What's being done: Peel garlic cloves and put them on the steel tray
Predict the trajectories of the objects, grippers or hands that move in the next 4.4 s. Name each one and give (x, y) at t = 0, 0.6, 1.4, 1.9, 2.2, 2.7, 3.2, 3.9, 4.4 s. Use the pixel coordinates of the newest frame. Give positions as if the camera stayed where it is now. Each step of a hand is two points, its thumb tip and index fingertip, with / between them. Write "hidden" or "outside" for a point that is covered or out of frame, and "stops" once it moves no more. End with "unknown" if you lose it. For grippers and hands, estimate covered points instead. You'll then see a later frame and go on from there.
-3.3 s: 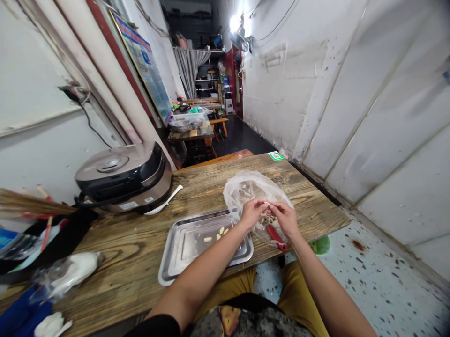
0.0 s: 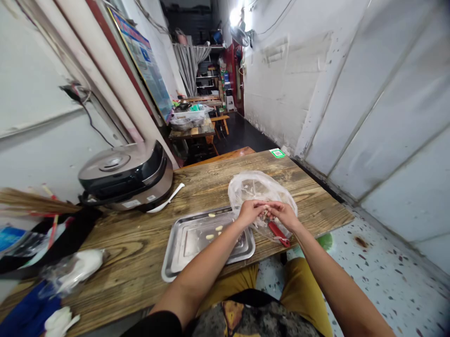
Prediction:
right hand: (267, 208)/(264, 206) (270, 205)/(267, 202) (271, 210)/(265, 210) (272, 210)/(267, 207) (271, 205)/(268, 202) (272, 204)/(267, 199) (273, 203)/(272, 206) (273, 207)/(276, 211) (270, 202)/(268, 203)

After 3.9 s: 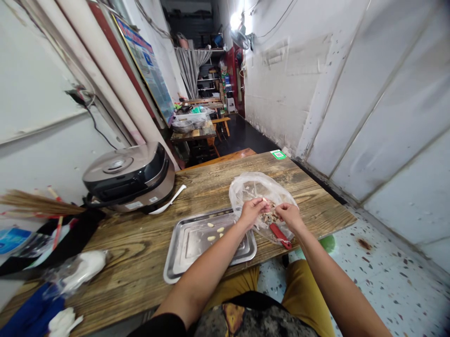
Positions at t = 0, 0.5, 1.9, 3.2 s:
right hand: (274, 208)/(277, 213) (271, 204)/(269, 204) stops

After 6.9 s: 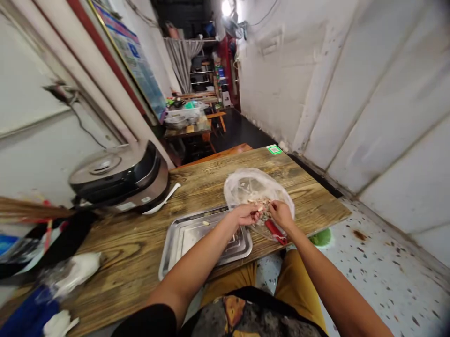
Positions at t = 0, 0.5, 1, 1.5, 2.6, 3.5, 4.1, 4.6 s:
left hand: (263, 207)/(263, 208) (267, 202)/(267, 203) (268, 201)/(267, 199) (269, 200)/(266, 201) (265, 195)/(264, 200) (268, 200)/(272, 198) (268, 201)/(274, 200) (269, 203)/(275, 201)
right hand: (270, 203)/(270, 210) (268, 203)/(267, 206) (268, 204)/(268, 207) (270, 205)/(270, 209) (266, 201)/(263, 198) (272, 200)/(269, 199) stops

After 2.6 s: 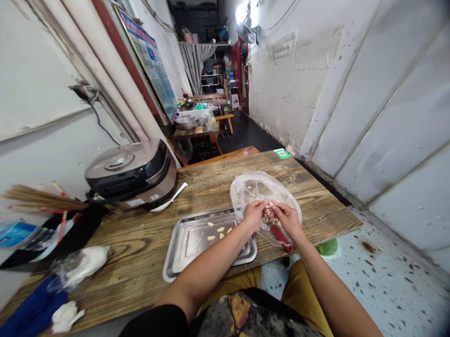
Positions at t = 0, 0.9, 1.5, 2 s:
left hand: (270, 200)/(269, 205) (274, 206)/(277, 204) (274, 207)/(280, 206) (274, 209)/(280, 207)

